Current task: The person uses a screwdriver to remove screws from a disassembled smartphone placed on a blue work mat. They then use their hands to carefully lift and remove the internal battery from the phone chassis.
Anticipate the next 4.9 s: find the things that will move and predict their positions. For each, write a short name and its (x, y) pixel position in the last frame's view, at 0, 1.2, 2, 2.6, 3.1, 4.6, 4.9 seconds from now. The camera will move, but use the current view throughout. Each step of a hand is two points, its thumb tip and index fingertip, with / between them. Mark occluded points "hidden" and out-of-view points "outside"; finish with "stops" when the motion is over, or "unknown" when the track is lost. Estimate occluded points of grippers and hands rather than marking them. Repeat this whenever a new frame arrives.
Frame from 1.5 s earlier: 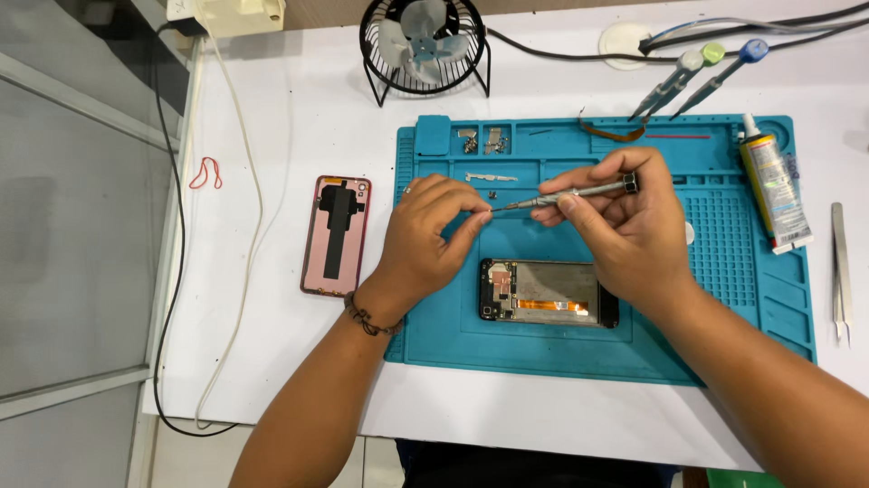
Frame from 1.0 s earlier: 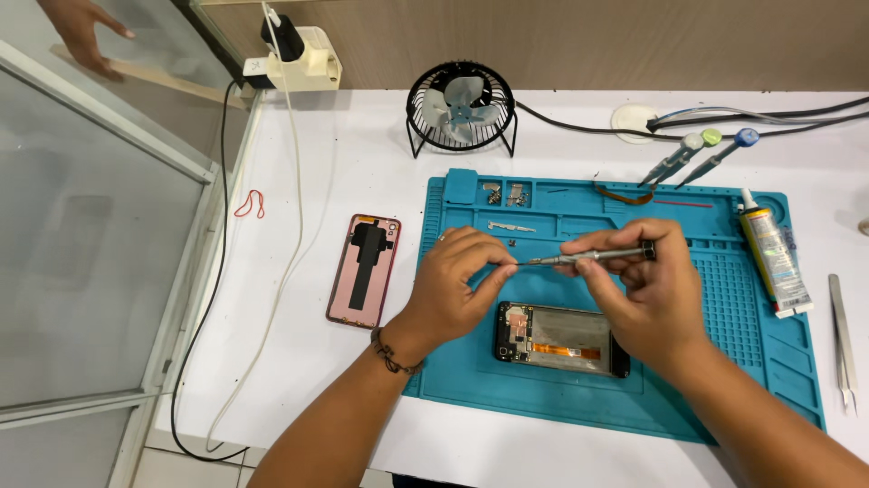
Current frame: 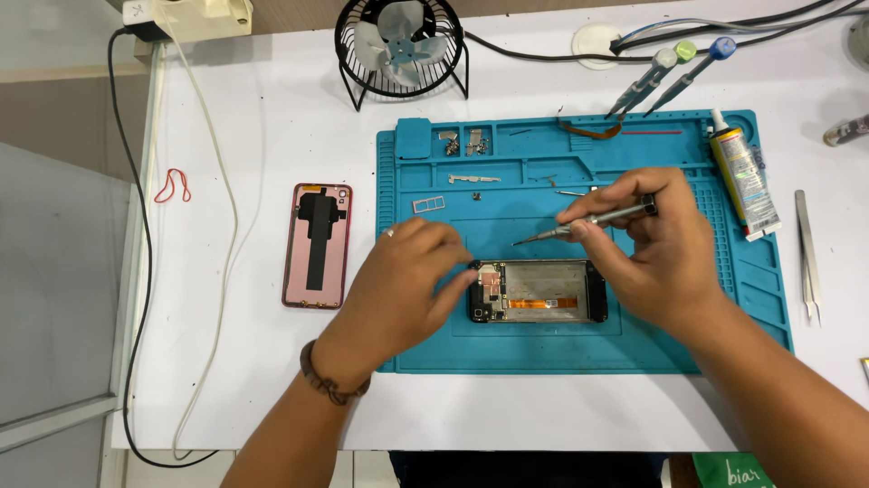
silver precision screwdriver with black cap: (589, 222) (489, 252) (483, 255) (487, 255) (556, 243) (648, 235) (635, 240)
left hand: (473, 275)/(470, 266) (482, 318)/(479, 292) (480, 317)/(477, 292) (481, 316)/(480, 299) (484, 318)/(483, 293) (466, 193)/(471, 204) (470, 199)/(469, 204)
right hand: (579, 224)/(612, 200) (473, 263)/(486, 241) (458, 265)/(483, 243) (472, 258)/(480, 240) (535, 252)/(545, 231) (629, 234)/(635, 222) (617, 239)/(628, 217)

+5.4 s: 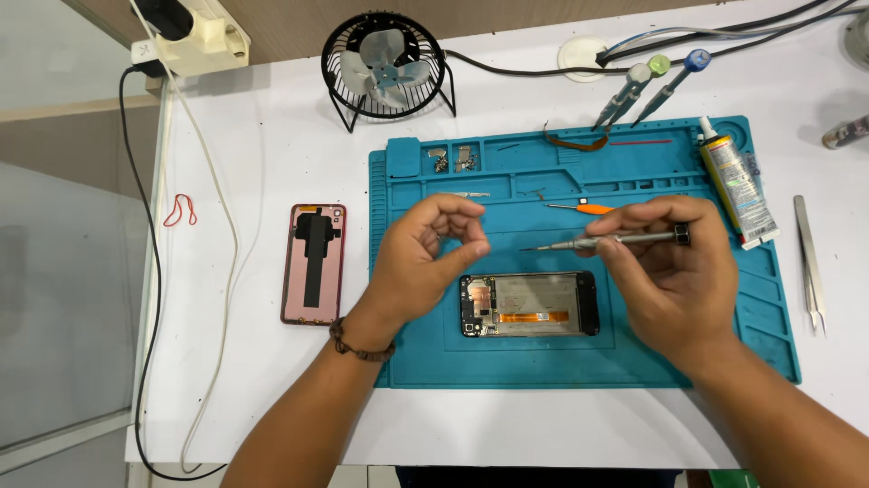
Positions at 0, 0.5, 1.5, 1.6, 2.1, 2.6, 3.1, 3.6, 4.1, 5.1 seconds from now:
silver precision screwdriver with black cap: (608, 241) (586, 252) (572, 253) (568, 253) (586, 249) (678, 243) (659, 257) (648, 258) (642, 259) (693, 281)
left hand: (489, 245)/(482, 213) (480, 265)/(483, 238) (496, 267)/(502, 254) (497, 270)/(503, 259) (512, 275)/(516, 259) (585, 353)/(591, 315) (604, 351)/(604, 313) (607, 357)/(605, 308) (604, 359)/(603, 306) (607, 312)/(606, 303)
right hand: (606, 243)/(636, 222) (584, 253)/(617, 228) (564, 256)/(589, 230) (564, 254)/(578, 226) (575, 249)/(599, 221) (668, 236)/(699, 206) (648, 257)/(664, 228) (639, 256)/(650, 229) (624, 256)/(640, 238) (687, 269)/(705, 247)

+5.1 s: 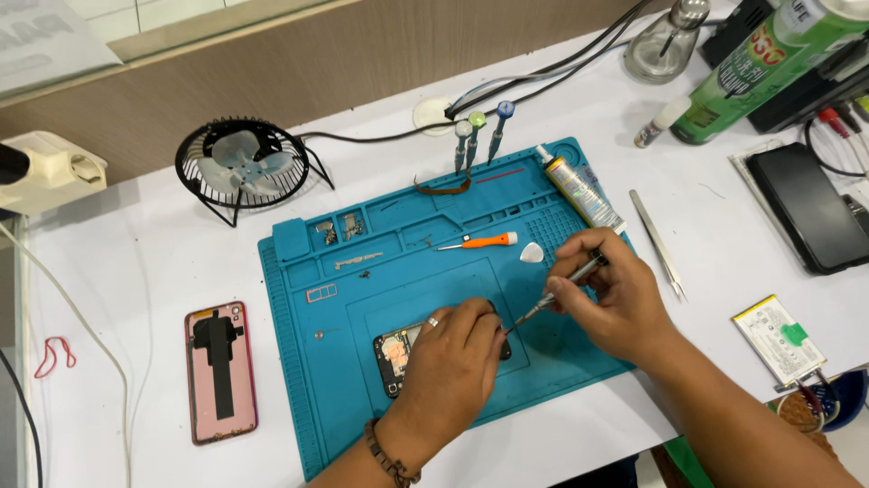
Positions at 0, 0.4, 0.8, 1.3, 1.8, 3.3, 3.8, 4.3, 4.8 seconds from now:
silver precision screwdriver with black cap: (559, 290) (558, 289) (557, 287) (555, 288) (553, 296) (501, 291) (505, 291) (501, 289) (499, 299)
left hand: (503, 336)/(501, 328) (502, 334)/(498, 319) (503, 329)/(498, 328) (501, 327)/(496, 330) (505, 329)/(500, 321) (525, 391)/(499, 335) (527, 393)/(498, 333) (522, 392)/(495, 332) (518, 397)/(490, 340)
right hand: (552, 281)/(560, 258) (558, 274)/(571, 251) (553, 273)/(567, 251) (552, 280)/(565, 255) (548, 302)/(559, 277) (476, 308)/(501, 276) (481, 288)/(505, 282) (502, 293)/(498, 273) (484, 301)/(496, 291)

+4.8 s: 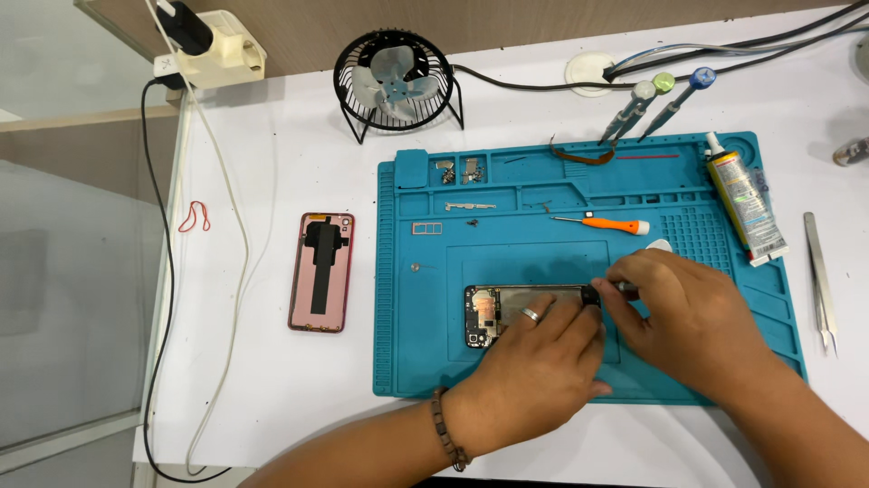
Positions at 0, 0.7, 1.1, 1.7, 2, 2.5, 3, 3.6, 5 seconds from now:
silver precision screwdriver with black cap: (622, 287) (663, 274) (647, 269) (501, 268) (503, 269) (470, 279) (532, 267) (622, 254) hidden
left hand: (610, 391)/(598, 325) (461, 225)/(462, 222) (455, 221)/(456, 232) (469, 315)/(455, 235) (472, 322)/(454, 237) (472, 320)/(453, 240) (478, 305)/(455, 233) (462, 222)/(464, 225) (472, 264)/(460, 272)
right hand: (601, 285)/(622, 278) (642, 266)/(672, 239) (629, 261)/(664, 233) (487, 280)/(494, 257) (486, 280)/(493, 256) (463, 280)/(465, 274) (515, 275)/(528, 257) (605, 258)/(636, 226) (409, 244)/(399, 241)

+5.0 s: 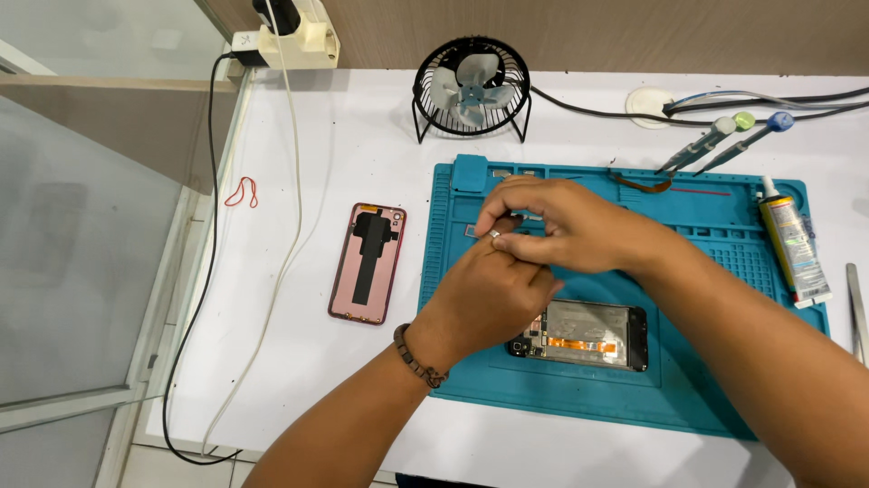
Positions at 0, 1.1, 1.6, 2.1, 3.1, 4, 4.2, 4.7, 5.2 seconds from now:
silver precision screwdriver with black cap: hidden (662, 281) (675, 277) (715, 262) (663, 279) (654, 285) (652, 286) (650, 281) (660, 275)
left hand: (551, 267)/(534, 274) (520, 249)/(529, 232) (522, 229)/(523, 231) (552, 265)/(548, 249) (561, 276)/(547, 251) (569, 287)/(570, 278) (574, 285)/(574, 281) (586, 295)/(581, 276) (361, 248)/(486, 282)
right hand: (494, 239)/(482, 236) (693, 297)/(698, 274) (712, 291)/(705, 277) (736, 265)/(761, 255) (660, 294)/(699, 287) (651, 291)/(685, 280) (652, 289)/(685, 285) (653, 286)/(680, 275) (661, 281)/(688, 269)

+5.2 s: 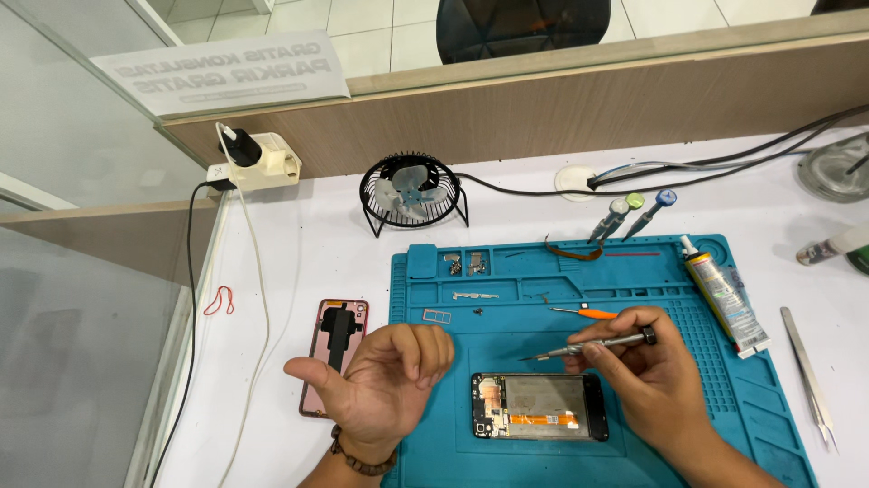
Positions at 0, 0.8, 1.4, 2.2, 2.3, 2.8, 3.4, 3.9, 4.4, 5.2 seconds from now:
silver precision screwdriver with black cap: (592, 346) (562, 374) (529, 417) hidden hidden hidden hidden hidden (630, 336) (622, 345)
left hand: (290, 369)/(409, 383) (480, 424)/(471, 366) (478, 433)/(478, 368) (474, 424)/(468, 382) (479, 423)/(466, 382) (474, 431)/(470, 380) (475, 375)/(468, 355) (469, 316)/(473, 315) stops
right hand: (593, 351)/(615, 338) (553, 376)/(576, 347) (520, 427)/(523, 398) (473, 446)/(488, 433) (457, 464)/(461, 427) (480, 441)/(479, 452) (490, 439)/(484, 449) (487, 446)/(477, 449) (615, 327)/(651, 311) (603, 336)/(627, 313)

